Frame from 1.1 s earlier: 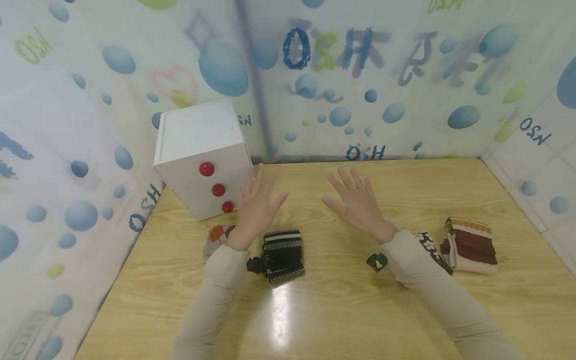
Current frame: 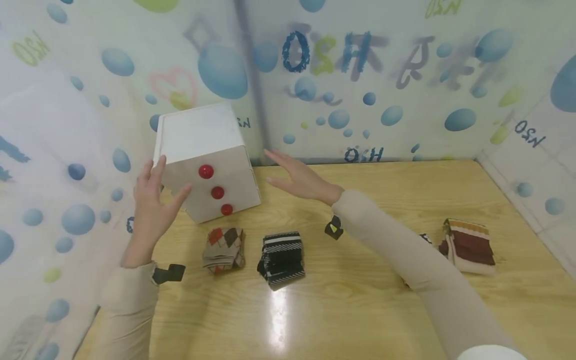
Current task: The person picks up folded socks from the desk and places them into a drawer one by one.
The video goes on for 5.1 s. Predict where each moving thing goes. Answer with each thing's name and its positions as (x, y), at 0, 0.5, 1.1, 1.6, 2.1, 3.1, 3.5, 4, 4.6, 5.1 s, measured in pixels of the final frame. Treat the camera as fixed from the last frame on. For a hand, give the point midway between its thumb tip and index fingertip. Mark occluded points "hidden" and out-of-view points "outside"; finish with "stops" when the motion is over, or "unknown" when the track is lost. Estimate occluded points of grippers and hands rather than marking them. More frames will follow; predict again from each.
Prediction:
white drawer cabinet with red knobs: (206, 162) (206, 162) (206, 161) (206, 161) (207, 160) (219, 165) (228, 165) (243, 165) (268, 163) (296, 161)
white drawer with red knob: (205, 169) (205, 169) (206, 170) (206, 170) (207, 169) (220, 178) (229, 179) (245, 179) (270, 177) (298, 174)
left hand: (172, 171) (160, 157) (163, 159) (165, 160) (167, 160) (180, 168) (189, 170) (206, 169) (234, 166) (263, 161)
right hand: (261, 164) (242, 144) (231, 144) (226, 149) (230, 148) (244, 156) (254, 159) (272, 160) (299, 159) (329, 157)

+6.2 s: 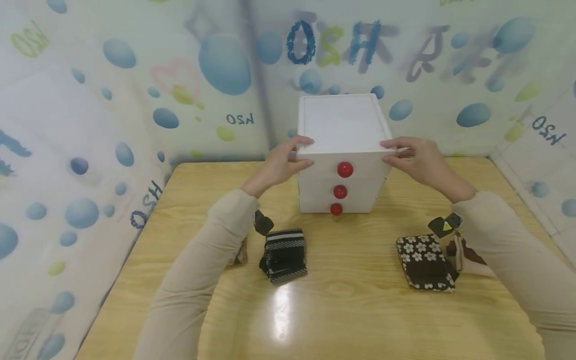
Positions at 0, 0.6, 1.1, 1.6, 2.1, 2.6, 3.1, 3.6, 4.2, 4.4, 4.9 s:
left hand: (309, 152) (312, 150) (313, 148) (313, 146) (312, 145) (311, 146) (311, 145) (311, 145) (302, 142) (310, 151) (336, 177)

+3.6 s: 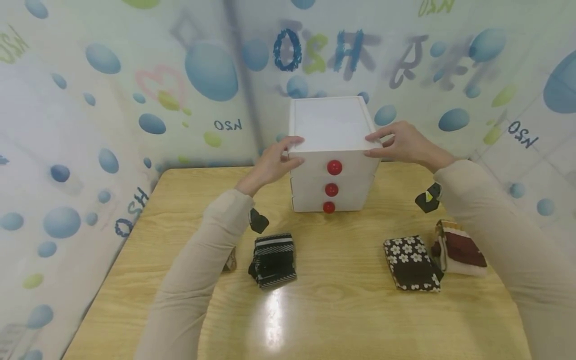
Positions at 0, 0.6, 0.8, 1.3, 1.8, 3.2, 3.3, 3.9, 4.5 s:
left hand: (298, 149) (289, 146) (297, 155) (322, 180) (328, 174) (334, 169) (334, 169) (334, 173) (335, 185)

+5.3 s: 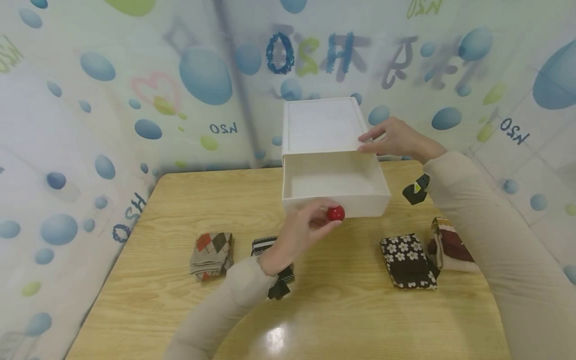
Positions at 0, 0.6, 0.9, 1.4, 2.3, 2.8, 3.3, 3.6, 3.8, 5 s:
white drawer with red knob: (334, 187) (336, 193) (336, 195) stops
left hand: (335, 216) (338, 231) (337, 235) (339, 240) (339, 246) (328, 248) (278, 247) (235, 232) (224, 228) (199, 227)

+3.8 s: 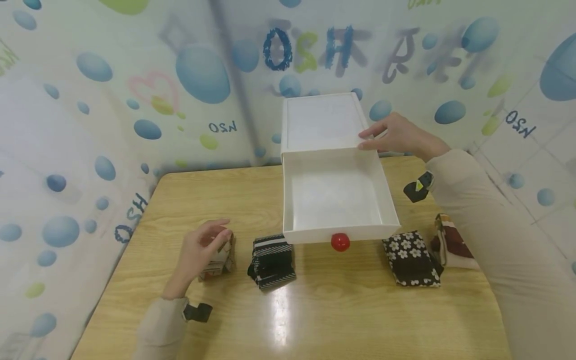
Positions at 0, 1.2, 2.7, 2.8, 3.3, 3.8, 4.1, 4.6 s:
left hand: (223, 229) (199, 227) (204, 237) (205, 238) (206, 242) stops

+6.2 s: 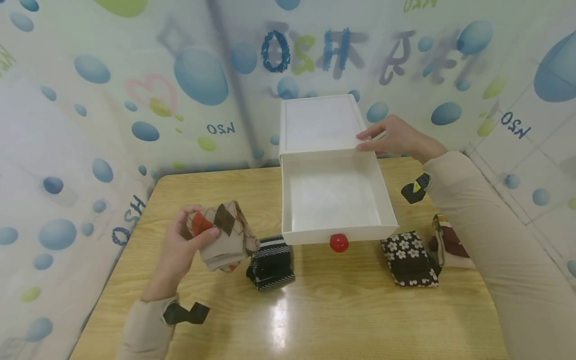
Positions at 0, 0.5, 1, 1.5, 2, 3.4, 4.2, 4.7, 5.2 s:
folded beige argyle socks: (224, 236) (235, 221) (262, 197) (301, 181) (322, 179) (356, 185) (354, 192) stops
left hand: (207, 221) (217, 200) (249, 174) (292, 158) (322, 159) (353, 167) (350, 172) stops

